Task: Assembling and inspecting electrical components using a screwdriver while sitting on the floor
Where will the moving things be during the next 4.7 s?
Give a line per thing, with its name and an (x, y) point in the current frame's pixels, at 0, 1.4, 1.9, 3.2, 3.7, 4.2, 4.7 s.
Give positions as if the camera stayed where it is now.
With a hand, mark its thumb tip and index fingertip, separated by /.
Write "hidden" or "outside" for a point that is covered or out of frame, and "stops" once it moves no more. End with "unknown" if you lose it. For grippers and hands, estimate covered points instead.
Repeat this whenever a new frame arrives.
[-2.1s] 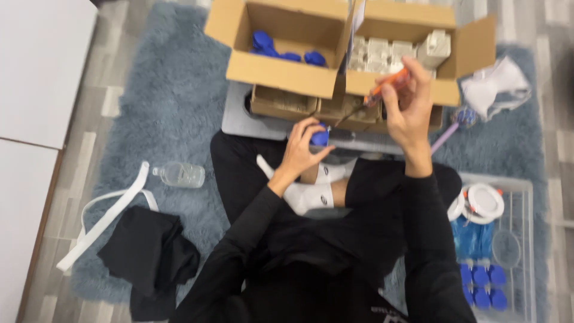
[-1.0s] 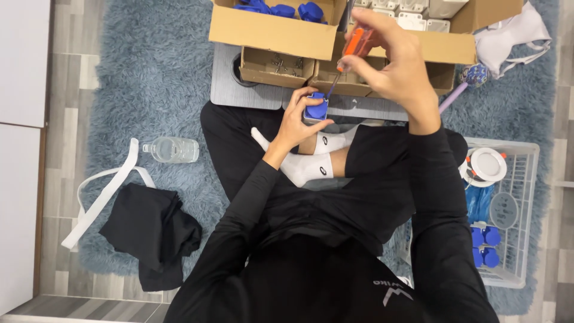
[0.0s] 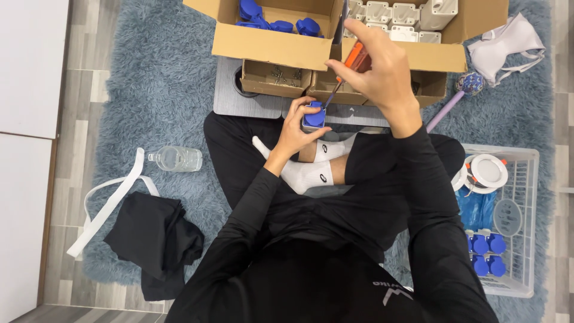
orange-handled screwdriver: (344, 73) (342, 73) (341, 78) (343, 77) (340, 78) (339, 83) (336, 76)
right hand: (331, 61)/(348, 22) (334, 78)/(339, 35) (355, 81)/(339, 33) (331, 69)/(343, 35) (335, 83)/(336, 39) (346, 90)/(329, 46) (329, 79)/(343, 41)

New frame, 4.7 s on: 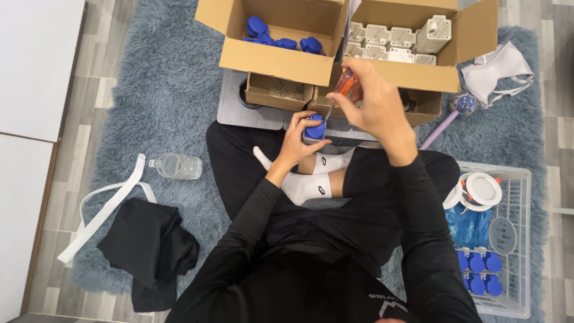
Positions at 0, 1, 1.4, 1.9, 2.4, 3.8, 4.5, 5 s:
orange-handled screwdriver: (339, 92) (321, 91) (327, 90) (339, 91) (352, 90) (358, 91) (362, 93) (368, 90)
left hand: (329, 143)/(319, 123) (318, 147)/(320, 122) (326, 140)/(316, 118) (314, 119)/(300, 101) (294, 90)/(290, 77) (284, 86)/(285, 84) (280, 88)/(278, 84) (293, 101)/(289, 97)
right hand: (332, 94)/(345, 61) (319, 95)/(327, 78) (329, 93)/(340, 75) (351, 92)/(369, 76) (373, 89)/(391, 75) (382, 91)/(404, 79) (393, 93)/(413, 81) (391, 86)/(425, 62)

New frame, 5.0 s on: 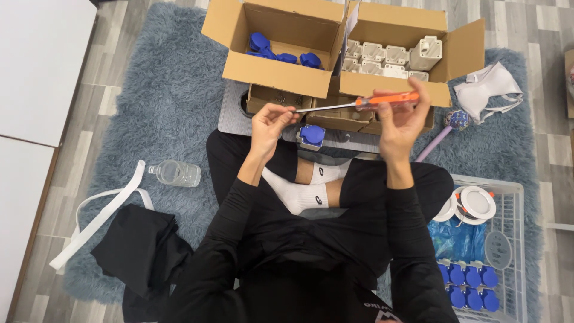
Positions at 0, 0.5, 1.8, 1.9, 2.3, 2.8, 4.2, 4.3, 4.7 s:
orange-handled screwdriver: (361, 103) (370, 99) (346, 111) (343, 109) stops
left hand: (292, 114)/(289, 109) (314, 144)/(307, 127) (324, 155)/(315, 132) stops
right hand: (382, 100)/(412, 80) (382, 86)/(406, 61) (330, 105)/(345, 74) (338, 106)/(340, 73) (338, 107)/(342, 70) (349, 112)/(338, 70) (331, 104)/(335, 71) (340, 109)/(333, 70) (333, 107)/(334, 73)

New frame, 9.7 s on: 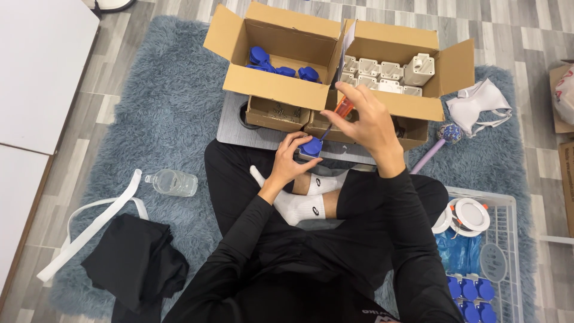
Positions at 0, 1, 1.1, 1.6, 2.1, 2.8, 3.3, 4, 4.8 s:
orange-handled screwdriver: (337, 112) (337, 113) (338, 111) (335, 115) (336, 112) (337, 106) (335, 98) (328, 109) (347, 137)
left hand: (321, 160)/(312, 137) (321, 159)/(312, 137) (321, 159)/(312, 137) (320, 160)/(312, 137) (321, 160)/(312, 138) (322, 157)/(313, 135) (319, 157)/(311, 136) (318, 159)/(313, 136) (299, 145)/(296, 129)
right hand: (327, 112)/(335, 83) (339, 119)/(333, 83) (336, 115)/(335, 83) (335, 119)/(331, 84) (329, 114)/(330, 83) (325, 107)/(338, 77) (344, 100)/(364, 79) (322, 112)/(339, 103) (365, 142)/(387, 140)

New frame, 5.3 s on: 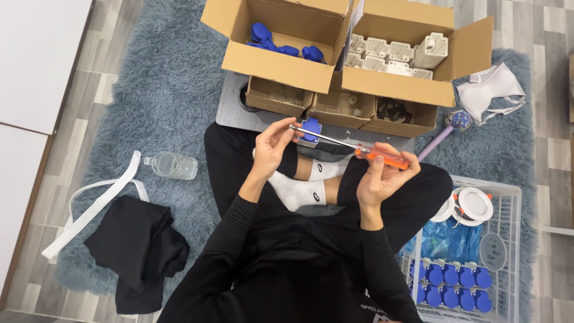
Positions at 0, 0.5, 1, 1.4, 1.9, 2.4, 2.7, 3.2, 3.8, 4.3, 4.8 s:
orange-handled screwdriver: (361, 150) (373, 149) (378, 150) (369, 151) (367, 151) (368, 151) (367, 149) (370, 145) (325, 141) (299, 130) (276, 97)
left hand: (291, 131)/(295, 118) (286, 112)/(292, 109) (282, 85)/(290, 88) (292, 122)/(294, 119) (298, 136)/(301, 130) (299, 139)/(302, 132) (300, 140)/(302, 134) (305, 155)/(307, 151) (322, 159)/(327, 130) (308, 142)/(300, 112) (284, 102)/(256, 73)
right hand: (383, 155)/(407, 154) (395, 155)/(417, 153) (400, 157)/(420, 154) (391, 155)/(412, 152) (391, 155)/(412, 152) (392, 154)/(415, 149) (392, 154)/(417, 147) (390, 142)/(422, 124) (317, 147)/(337, 122) (321, 137)/(325, 123) (302, 141)/(310, 129)

